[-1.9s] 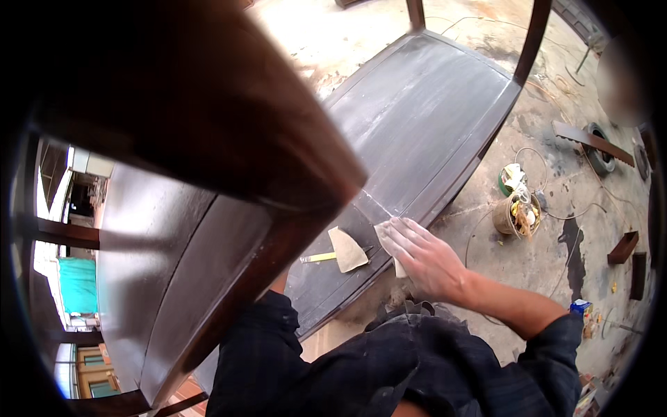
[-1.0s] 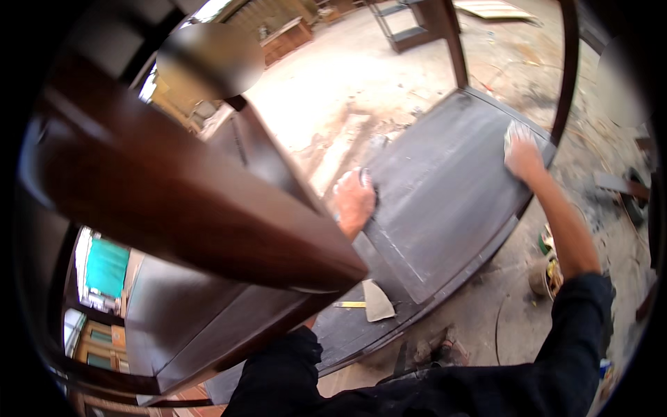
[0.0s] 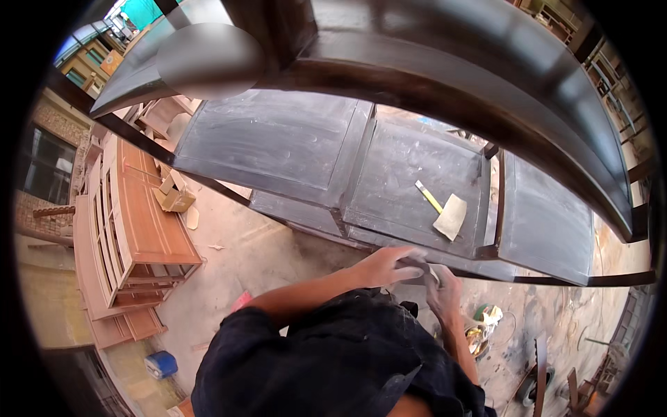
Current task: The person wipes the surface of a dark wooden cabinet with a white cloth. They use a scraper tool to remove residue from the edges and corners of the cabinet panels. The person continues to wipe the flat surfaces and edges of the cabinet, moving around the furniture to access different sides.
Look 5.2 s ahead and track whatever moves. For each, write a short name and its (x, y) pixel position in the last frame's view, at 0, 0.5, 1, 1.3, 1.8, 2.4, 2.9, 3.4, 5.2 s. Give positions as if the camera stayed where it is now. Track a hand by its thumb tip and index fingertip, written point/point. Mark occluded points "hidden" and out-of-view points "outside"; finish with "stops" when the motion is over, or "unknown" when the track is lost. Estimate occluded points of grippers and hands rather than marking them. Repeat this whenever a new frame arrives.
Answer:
yellow-handled scraper blade: (428, 196) (435, 192) (441, 197) (445, 202) (449, 196) (470, 188) (388, 283) (339, 307) (361, 297)
folded grey-white sanding sheet: (419, 268) (329, 270) (331, 261) (304, 277) (280, 285) (290, 262) (253, 311) (250, 268) hidden
beige sandpaper piece: (450, 217) (452, 208) (461, 211) (466, 211) (468, 212) hidden hidden (344, 322) (360, 309)
left hand: (418, 268)/(425, 255) (324, 271)/(323, 264) (323, 264)/(321, 259) (296, 285)/(295, 281) (278, 292)/(276, 290) (283, 268)/(283, 266) (252, 316)/(252, 315) (244, 270)/(244, 268) unknown
right hand: (430, 275)/(428, 264) (446, 216)/(466, 198) (458, 213)/(459, 204) (461, 215)/(461, 206) (465, 209)/(467, 201) (481, 204)/(487, 192) (392, 287)/(396, 280) (338, 318)/(341, 317) (359, 306)/(364, 307)

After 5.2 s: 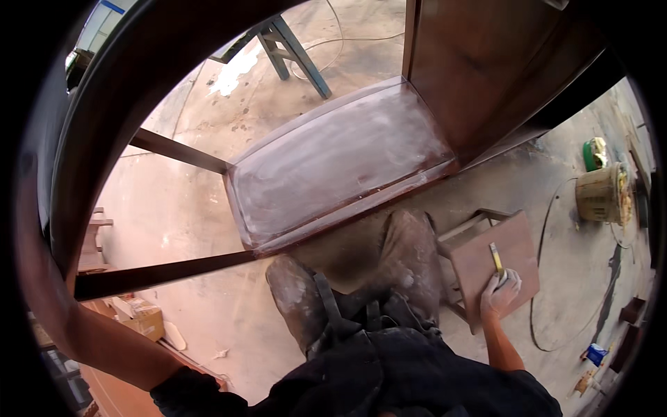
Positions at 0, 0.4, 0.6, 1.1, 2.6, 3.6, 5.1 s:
folded grey-white sanding sheet: hidden hidden hidden hidden (331, 292) (418, 156) (337, 195)
beige sandpaper piece: (502, 279) (510, 278) (510, 270) (513, 276) (476, 272) stops
right hand: (500, 277)/(509, 270) (508, 275)/(513, 269) (506, 273)/(513, 265) (514, 276)/(521, 268) (327, 283)/(318, 259) (417, 169)/(417, 164) (334, 206)/(336, 200)

